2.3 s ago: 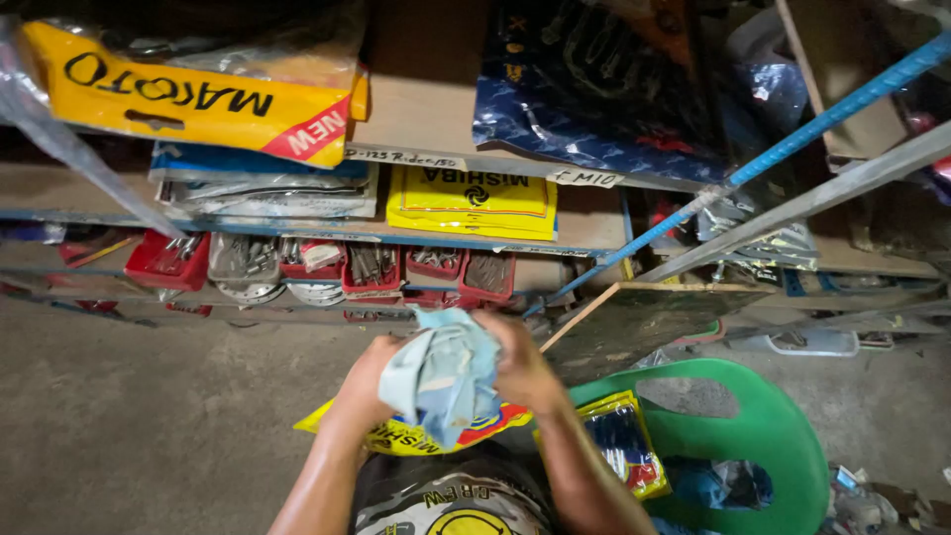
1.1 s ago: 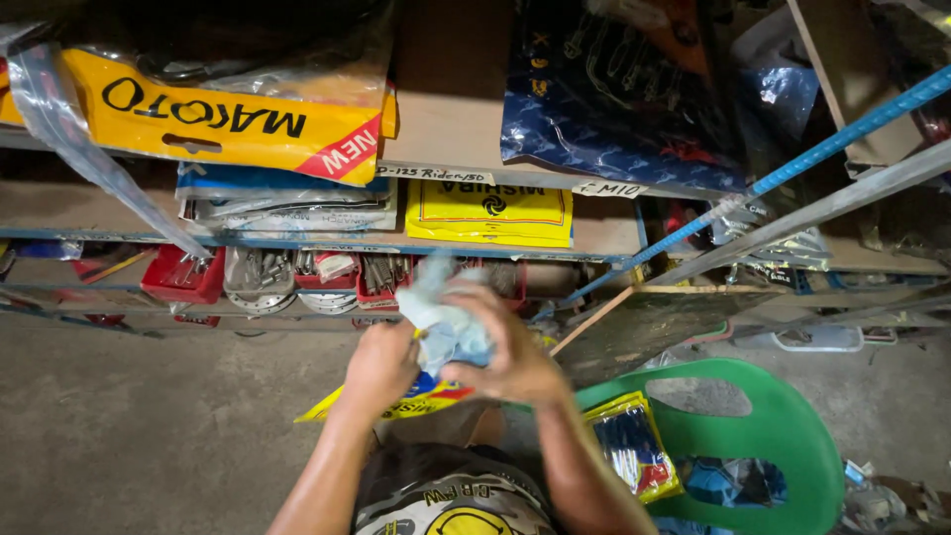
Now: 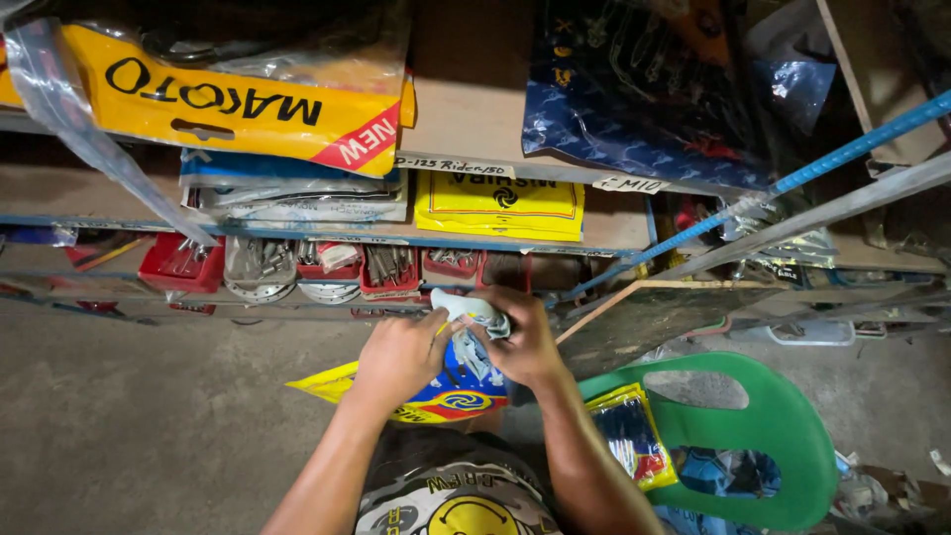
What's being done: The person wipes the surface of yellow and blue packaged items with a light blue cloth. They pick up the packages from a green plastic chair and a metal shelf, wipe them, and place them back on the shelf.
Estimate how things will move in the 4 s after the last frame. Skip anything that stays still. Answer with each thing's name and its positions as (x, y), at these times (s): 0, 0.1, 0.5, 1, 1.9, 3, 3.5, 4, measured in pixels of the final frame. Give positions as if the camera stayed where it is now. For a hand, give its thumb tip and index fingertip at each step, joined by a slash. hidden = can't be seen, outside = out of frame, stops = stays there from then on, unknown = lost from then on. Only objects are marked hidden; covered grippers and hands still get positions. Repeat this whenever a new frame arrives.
light blue cloth: (473, 324) (473, 322) (483, 331) (482, 337) (472, 356) (558, 367) (585, 393) (552, 375)
yellow and blue Mishiba cable package: (431, 386) (432, 386) (435, 385) (448, 372) (439, 359) (483, 361) (485, 357) (448, 364)
left hand: (451, 327)/(447, 320) (451, 329)/(445, 320) (462, 334)/(452, 339) (451, 331)/(449, 334) (440, 322)/(426, 339) (432, 296)/(428, 328) (363, 303)/(393, 348) (327, 311)/(391, 328)
right hand: (463, 314)/(463, 309) (464, 314)/(464, 308) (477, 308)/(473, 317) (479, 333)/(478, 325) (459, 363)/(479, 358) (532, 371)/(563, 371) (575, 371)/(569, 338) (534, 352)/(562, 355)

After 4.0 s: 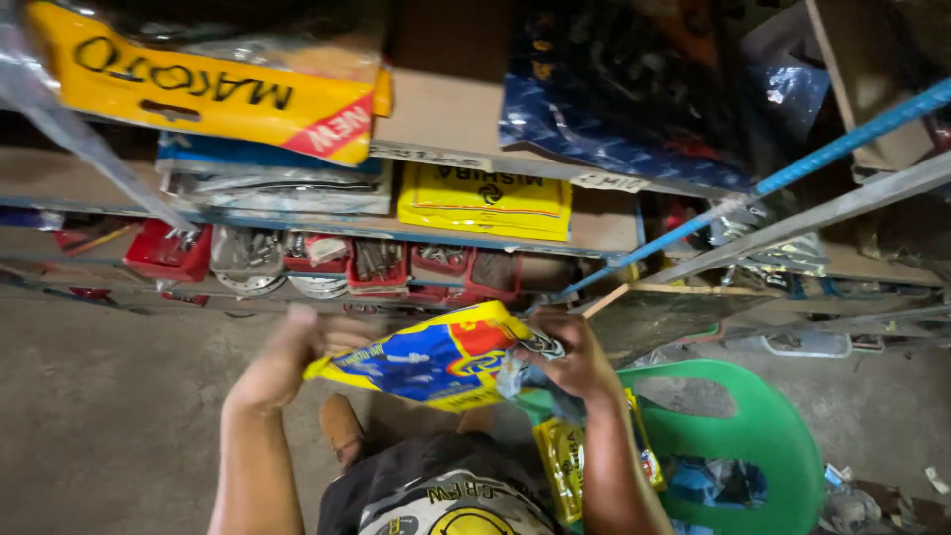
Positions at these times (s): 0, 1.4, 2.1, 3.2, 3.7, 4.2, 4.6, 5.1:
light blue cloth: (532, 374) (515, 285) (451, 321) (524, 253) (536, 244) (539, 247) (526, 261) (504, 261)
yellow and blue Mishiba cable package: (428, 360) (451, 372) (491, 324) (462, 307) (461, 305) (471, 298) stops
left hand: (309, 301)/(375, 322) (419, 307)/(466, 308) (390, 289)/(439, 307) (360, 267)/(392, 270) (395, 304)/(401, 291) (400, 294)/(406, 297) stops
right hand: (514, 350)/(544, 355) (487, 329)/(496, 305) (433, 332)/(452, 308) (475, 283)/(501, 248) (492, 271)/(512, 239) (479, 286)/(504, 256) (468, 297)/(494, 268) (459, 301)/(475, 266)

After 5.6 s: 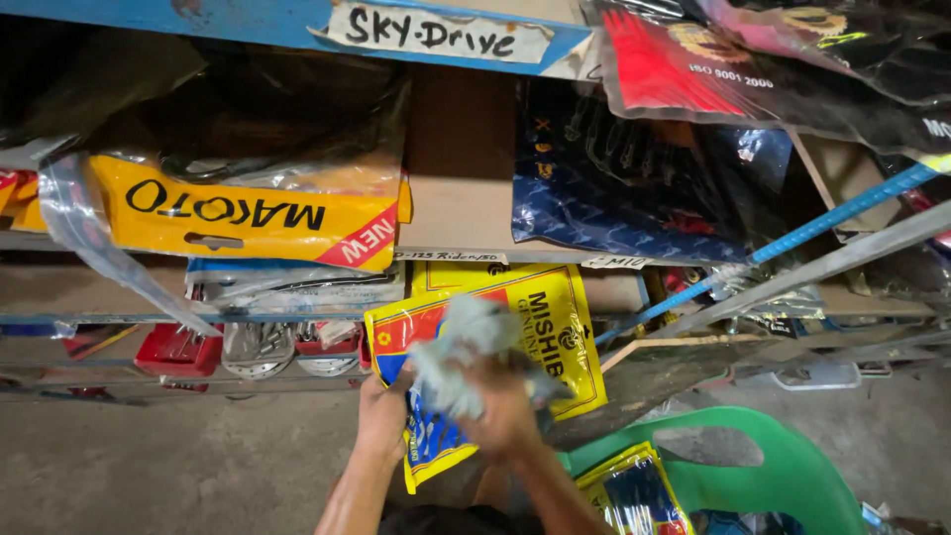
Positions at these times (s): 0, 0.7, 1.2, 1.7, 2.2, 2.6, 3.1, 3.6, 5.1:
light blue cloth: (473, 357) (457, 386) (471, 396) (576, 400) (635, 373) (599, 382) (525, 377) (523, 373) (516, 399)
yellow and blue Mishiba cable package: (483, 369) (479, 357) (483, 359) (468, 366) (508, 353) (510, 313) (505, 320) (506, 321) (519, 327)
left hand: (406, 372)/(417, 368) (408, 354)/(412, 360) (405, 352)/(412, 361) (402, 358)/(404, 361) (442, 442)/(455, 382) (449, 366)/(455, 350) (441, 372)/(456, 367) (447, 372)/(458, 364) (468, 370)/(499, 382)
right hand: (452, 408)/(457, 358) (431, 437)/(434, 393) (445, 458)/(447, 401) (560, 383)/(565, 385) (606, 362)/(598, 365) (568, 378)/(603, 373) (530, 385)/(541, 369) (513, 377)/(532, 358) (520, 430)/(541, 388)

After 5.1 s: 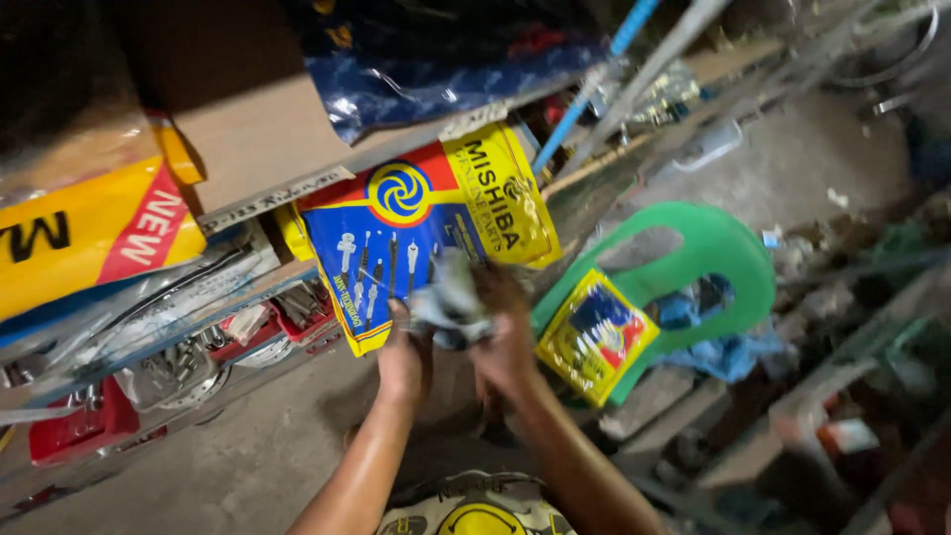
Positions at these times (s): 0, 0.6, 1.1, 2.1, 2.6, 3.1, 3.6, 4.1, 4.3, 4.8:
light blue cloth: (450, 300) (518, 254) (492, 325) (480, 324) (547, 354) (476, 330) (487, 277) (394, 331) (380, 347) (401, 236)
yellow and blue Mishiba cable package: (423, 230) (417, 228) (373, 246) (430, 224) (467, 242) (391, 299) (407, 255) (413, 253) (416, 257) (417, 268)
left hand: (393, 296)/(431, 291) (403, 291)/(411, 295) (430, 299)/(427, 295) (421, 303)/(422, 293) (405, 318)/(412, 315) (359, 370)/(410, 356) (368, 330)/(368, 305) (369, 331)/(366, 306) (360, 333)/(367, 308) (371, 328)/(389, 317)
right hand: (467, 324)/(468, 279) (515, 259)/(546, 222) (502, 324)/(492, 299) (502, 298)/(470, 281) (531, 234)/(522, 204) (498, 231)/(492, 196) (498, 224)/(501, 188) (401, 296)/(383, 269) (370, 369)/(329, 337) (397, 205)/(405, 184)

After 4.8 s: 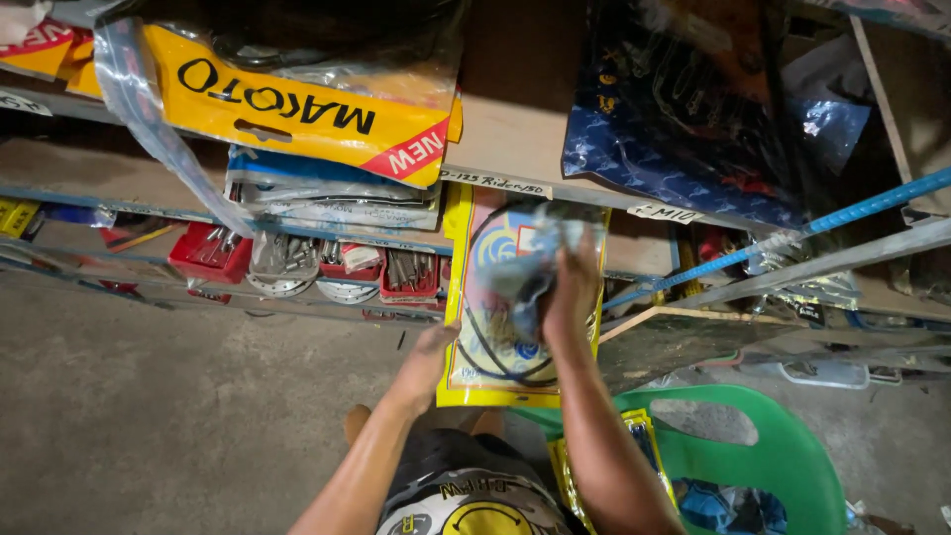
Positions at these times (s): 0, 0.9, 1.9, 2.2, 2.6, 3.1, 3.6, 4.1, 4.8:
light blue cloth: (528, 265) (505, 292) (523, 260) (498, 304) (447, 350) (484, 346) (575, 383) (580, 430) (607, 449)
yellow and blue Mishiba cable package: (520, 297) (511, 329) (507, 323) (504, 320) (520, 310) (528, 294) (518, 317) (538, 345) (504, 466)
left hand: (458, 320)/(471, 322) (458, 338)/(464, 308) (459, 337)/(462, 309) (440, 321)/(448, 296) (444, 322)/(450, 305) (460, 327)/(464, 287) (446, 291)/(462, 300) (462, 300)/(465, 326) (449, 372)/(438, 367)
right hand: (543, 239)/(556, 228) (507, 330)/(518, 314) (518, 254)/(546, 230) (507, 295)/(498, 256) (450, 360)/(451, 309) (475, 385)/(467, 352) (585, 383)/(611, 352) (576, 397)/(590, 371) (571, 416)/(559, 405)

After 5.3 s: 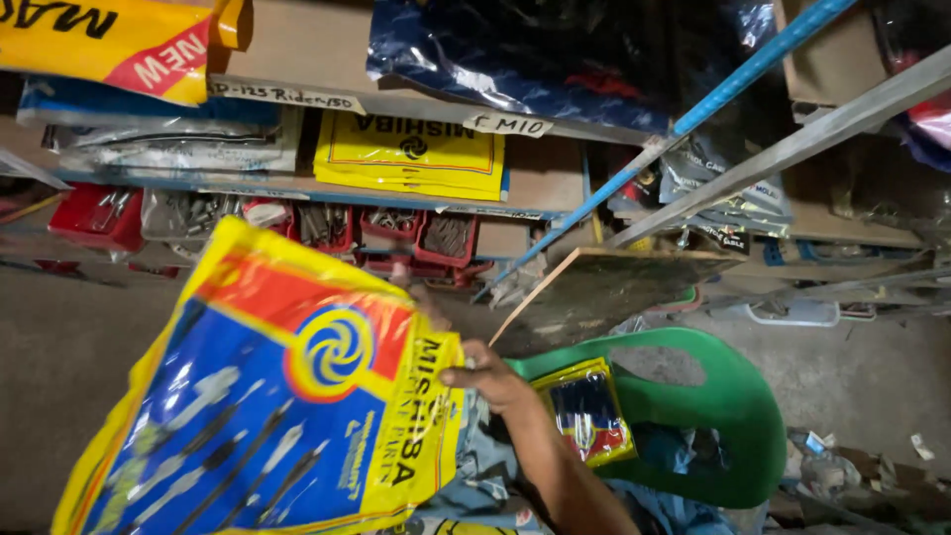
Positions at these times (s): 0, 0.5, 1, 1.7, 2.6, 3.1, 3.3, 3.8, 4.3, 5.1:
light blue cloth: (483, 468) (441, 411) (410, 350) (414, 347) (437, 280) (413, 312) (430, 317) (477, 380) (516, 438) (491, 436)
yellow and blue Mishiba cable package: (275, 398) (447, 254) (438, 209) (428, 187) (431, 166) (412, 175) (412, 175) (412, 175) (412, 175) hidden
left hand: (305, 296)/(346, 284) (328, 256)/(398, 253) (346, 261)/(342, 226) (320, 248)/(335, 287) (321, 191)/(340, 197) (403, 269)/(410, 269) (433, 303)/(438, 299) (494, 346)/(494, 327) (550, 404)/(548, 401) (526, 408)/(516, 412)
right hand: (442, 379)/(437, 362) (512, 313)/(516, 314) (466, 289)/(480, 291) (472, 284)/(463, 289) (497, 202)/(492, 206) (462, 279)/(470, 251) (470, 306)/(492, 283) (536, 388)/(511, 370) (576, 444)/(560, 439) (500, 447)/(501, 445)

